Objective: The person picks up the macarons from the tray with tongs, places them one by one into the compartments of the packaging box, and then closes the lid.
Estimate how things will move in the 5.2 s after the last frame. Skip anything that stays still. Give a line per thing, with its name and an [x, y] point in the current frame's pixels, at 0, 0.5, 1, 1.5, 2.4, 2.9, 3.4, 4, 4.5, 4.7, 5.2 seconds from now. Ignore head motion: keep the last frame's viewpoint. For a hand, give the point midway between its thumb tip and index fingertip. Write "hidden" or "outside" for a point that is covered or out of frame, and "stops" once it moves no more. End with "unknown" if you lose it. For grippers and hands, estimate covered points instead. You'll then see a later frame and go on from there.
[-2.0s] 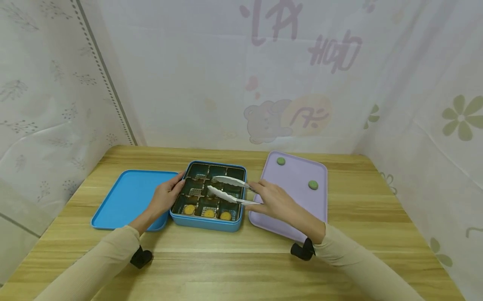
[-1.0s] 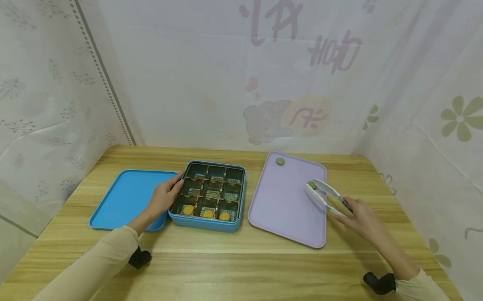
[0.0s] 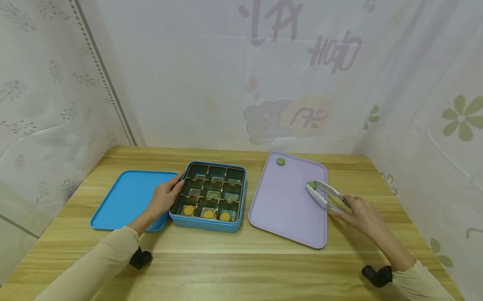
white and steel tongs: [337, 204] [337, 204] [332, 200] [298, 185] [260, 184] [260, 183] [260, 184] [295, 182] [305, 180] [305, 180] [302, 177]
green macaron: [312, 185] [311, 185] [305, 180] [273, 167] [235, 173] [234, 175] [233, 181] stops
right hand: [335, 212] [334, 210] [327, 206] [295, 189] [259, 189] [258, 189] [259, 191] [289, 185] [303, 186] [302, 184] [300, 183]

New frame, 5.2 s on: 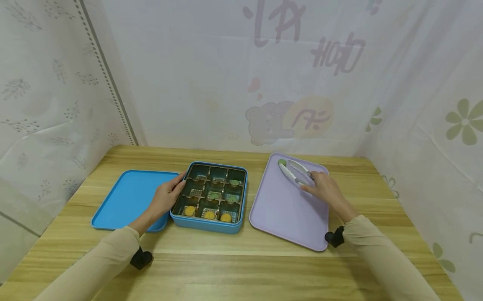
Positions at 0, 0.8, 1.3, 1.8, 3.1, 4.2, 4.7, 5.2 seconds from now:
white and steel tongs: [303, 179] [302, 177] [302, 177] [303, 175] [246, 180] [245, 179] [246, 180] [271, 180]
green macaron: [283, 163] [284, 163] [284, 161] [284, 159] [218, 170] [217, 177] stops
right hand: [301, 184] [299, 183] [299, 182] [300, 181] [242, 183] [240, 183] [242, 184] [266, 183]

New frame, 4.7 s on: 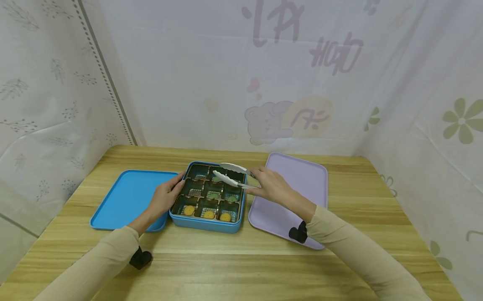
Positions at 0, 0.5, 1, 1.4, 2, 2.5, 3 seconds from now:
white and steel tongs: [245, 180] [270, 179] [337, 196] [367, 206] [375, 211] stops
right hand: [242, 183] [265, 183] [328, 195] [359, 206] [368, 216] [371, 211] [373, 194]

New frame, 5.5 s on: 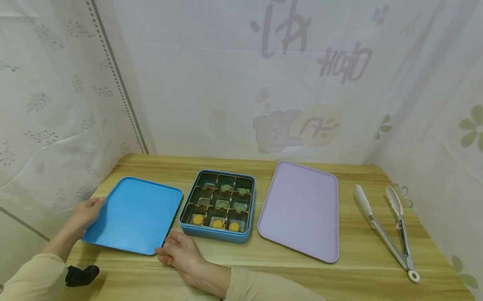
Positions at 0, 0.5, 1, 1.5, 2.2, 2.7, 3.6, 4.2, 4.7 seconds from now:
blue square box lid: [134, 215] [123, 218] [155, 196] [203, 170] [219, 193] [220, 195] [219, 196] stops
right hand: [158, 241] [150, 239] [183, 220] [230, 197] [251, 194] [249, 195] stops

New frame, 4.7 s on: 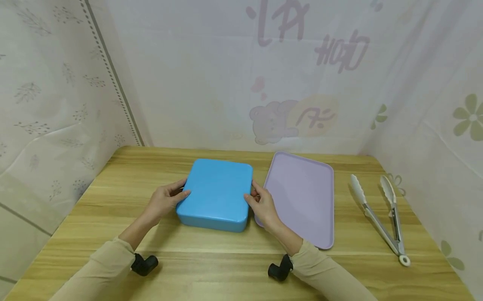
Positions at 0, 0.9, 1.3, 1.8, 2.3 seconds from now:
left hand: [180, 186] [183, 173] stops

